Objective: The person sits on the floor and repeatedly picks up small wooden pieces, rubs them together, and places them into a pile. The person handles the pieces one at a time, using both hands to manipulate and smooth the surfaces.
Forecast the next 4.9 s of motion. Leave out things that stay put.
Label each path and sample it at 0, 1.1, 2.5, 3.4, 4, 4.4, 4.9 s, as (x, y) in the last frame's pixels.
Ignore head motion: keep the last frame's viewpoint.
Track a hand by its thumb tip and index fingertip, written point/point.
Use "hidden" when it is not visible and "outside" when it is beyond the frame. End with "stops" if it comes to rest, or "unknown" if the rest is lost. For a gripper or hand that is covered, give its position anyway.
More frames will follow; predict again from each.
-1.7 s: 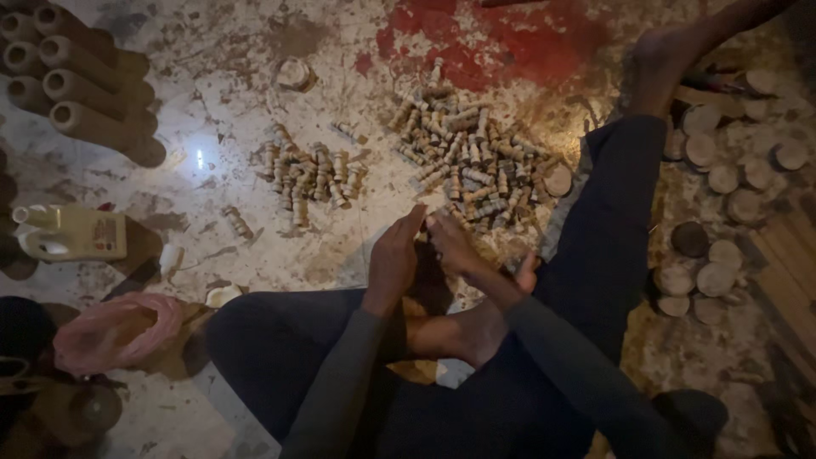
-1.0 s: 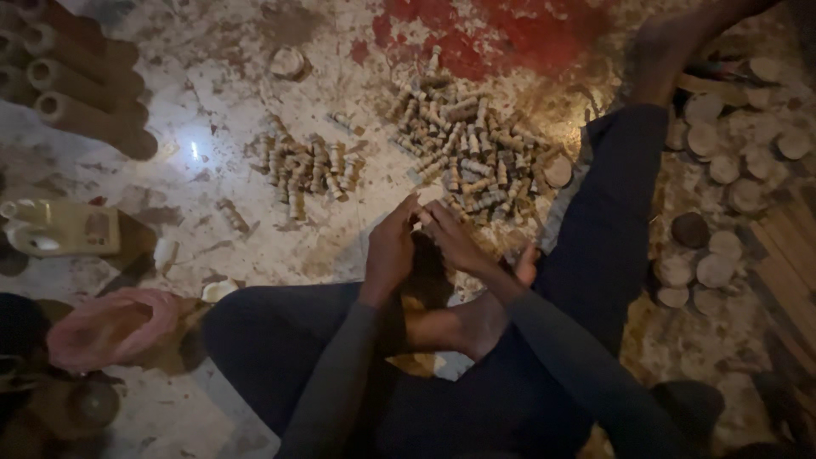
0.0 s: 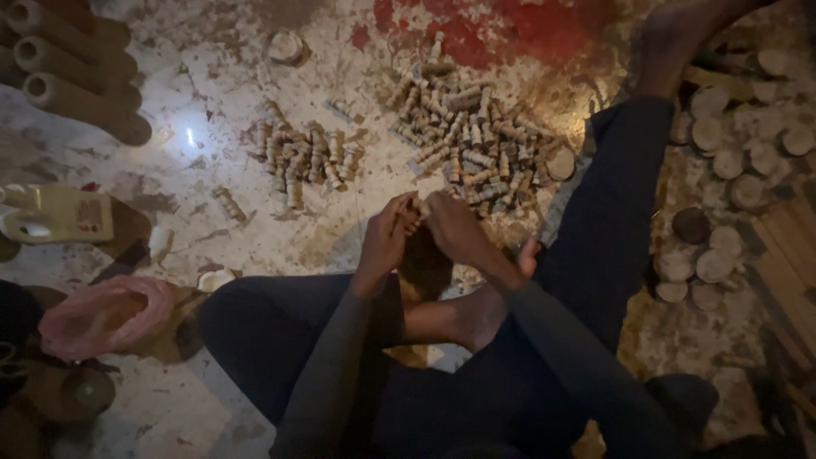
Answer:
left hand: (402, 215)/(414, 191) (411, 220)/(418, 192) (410, 218)/(413, 182) (401, 206)/(399, 186) (405, 210)/(404, 188) (400, 205)/(397, 176) (421, 211)/(428, 194)
right hand: (428, 214)/(432, 208) (433, 214)/(436, 213) (431, 207)/(428, 217) (426, 215)/(427, 202) (431, 212)/(435, 203) (430, 203)/(441, 207) (444, 195)/(432, 204)

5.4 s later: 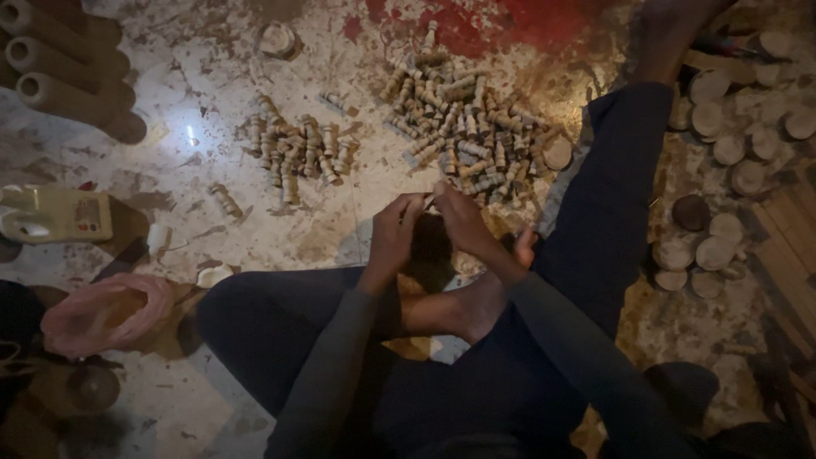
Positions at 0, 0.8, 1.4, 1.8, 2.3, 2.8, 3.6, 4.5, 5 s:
left hand: (417, 201)/(422, 198) (412, 199)/(422, 196) (413, 209)/(418, 200) (421, 209)/(423, 197) (413, 212)/(417, 201) (409, 229)/(416, 204) (420, 234)/(428, 206) (425, 229)/(424, 202) (414, 224)/(418, 197)
right hand: (440, 194)/(434, 182) (428, 203)/(435, 202) (429, 182)/(427, 196) (434, 184)/(427, 187) (427, 182)/(431, 164) (428, 198)/(424, 193) (430, 197)/(431, 194) (434, 202)/(432, 193) (438, 198)/(434, 192)

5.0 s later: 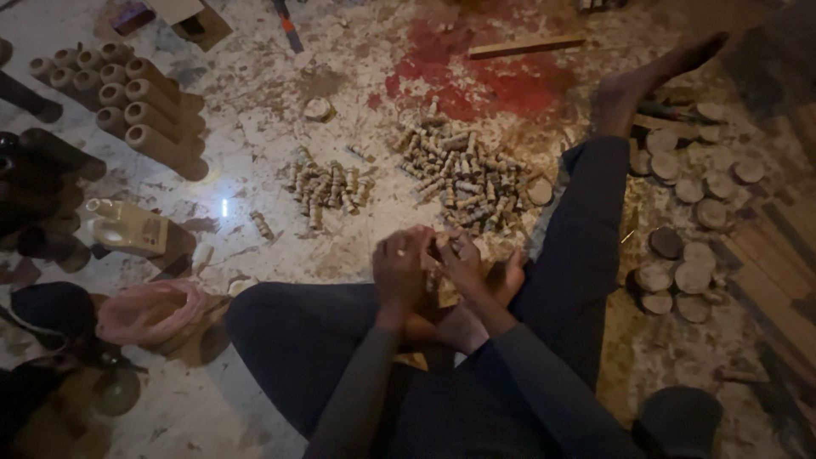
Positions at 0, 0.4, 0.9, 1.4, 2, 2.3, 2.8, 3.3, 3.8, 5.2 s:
small turned wooden spindle: (435, 246) (435, 263) (432, 263) (425, 248) (424, 251) (424, 242) (427, 245) (428, 248) (431, 248) (428, 256)
small piece of brown sandpaper: (425, 237) (425, 242) (422, 240) (405, 233) (402, 238) (393, 240) (409, 239) (410, 243) (405, 249) (421, 247)
left hand: (419, 254)/(422, 228) (419, 251)/(426, 231) (422, 251)/(425, 230) (399, 241)/(398, 232) (396, 247)/(400, 232) (387, 241)/(391, 232) (408, 242)/(411, 230) (409, 247)/(411, 237) (396, 239)/(398, 233) (416, 257)/(423, 238)
right hand: (442, 238)/(438, 235) (439, 245)/(429, 253) (432, 251)/(424, 251) (429, 243)/(420, 240) (424, 254)/(426, 251) (430, 249)/(433, 242) (431, 253)/(434, 240) (432, 253)/(436, 242) (436, 244)/(441, 237) (431, 250)/(437, 248)

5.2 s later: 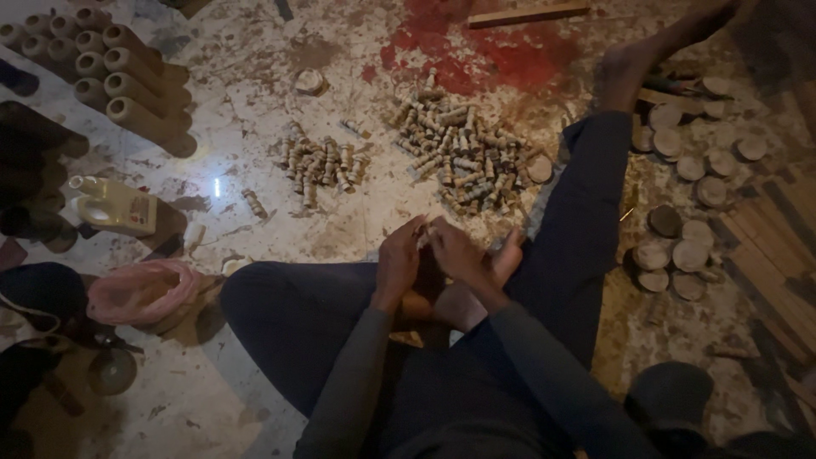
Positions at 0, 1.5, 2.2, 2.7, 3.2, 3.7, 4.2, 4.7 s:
left hand: (412, 236)/(420, 216) (414, 236)/(417, 217) (408, 234)/(417, 222) (413, 237)/(424, 213) (408, 241)/(417, 211) (401, 226)/(401, 215) (405, 233)/(410, 217) (407, 230)/(412, 217)
right hand: (428, 229)/(434, 226) (419, 233)/(419, 226) (423, 237)/(422, 230) (426, 217)/(424, 204) (426, 216)/(433, 198) (427, 223)/(423, 216) (432, 228)/(432, 220) (424, 234)/(423, 225)

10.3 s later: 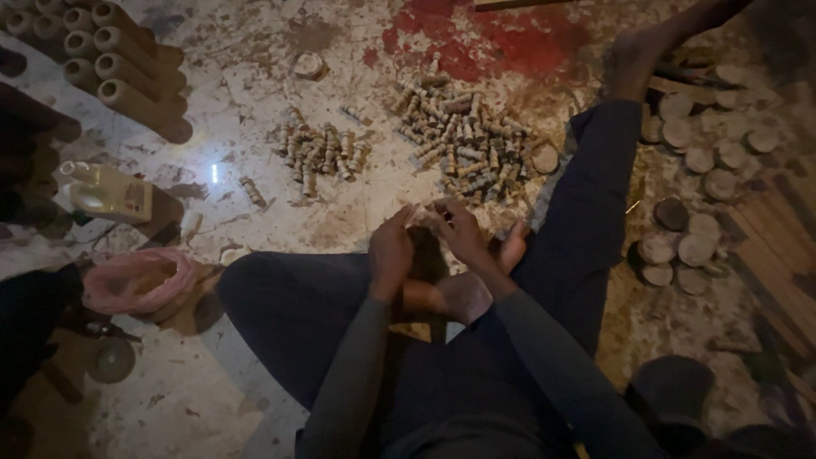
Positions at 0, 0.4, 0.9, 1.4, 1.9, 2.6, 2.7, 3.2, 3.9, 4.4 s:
right hand: (430, 213)/(431, 201) (426, 219)/(427, 208) (424, 224)/(432, 212) (431, 216)/(439, 205) (427, 220)/(433, 211) (431, 217)/(435, 204) (429, 219)/(431, 207) (436, 212)/(443, 202) (426, 225)/(430, 209) (433, 227)/(438, 220)

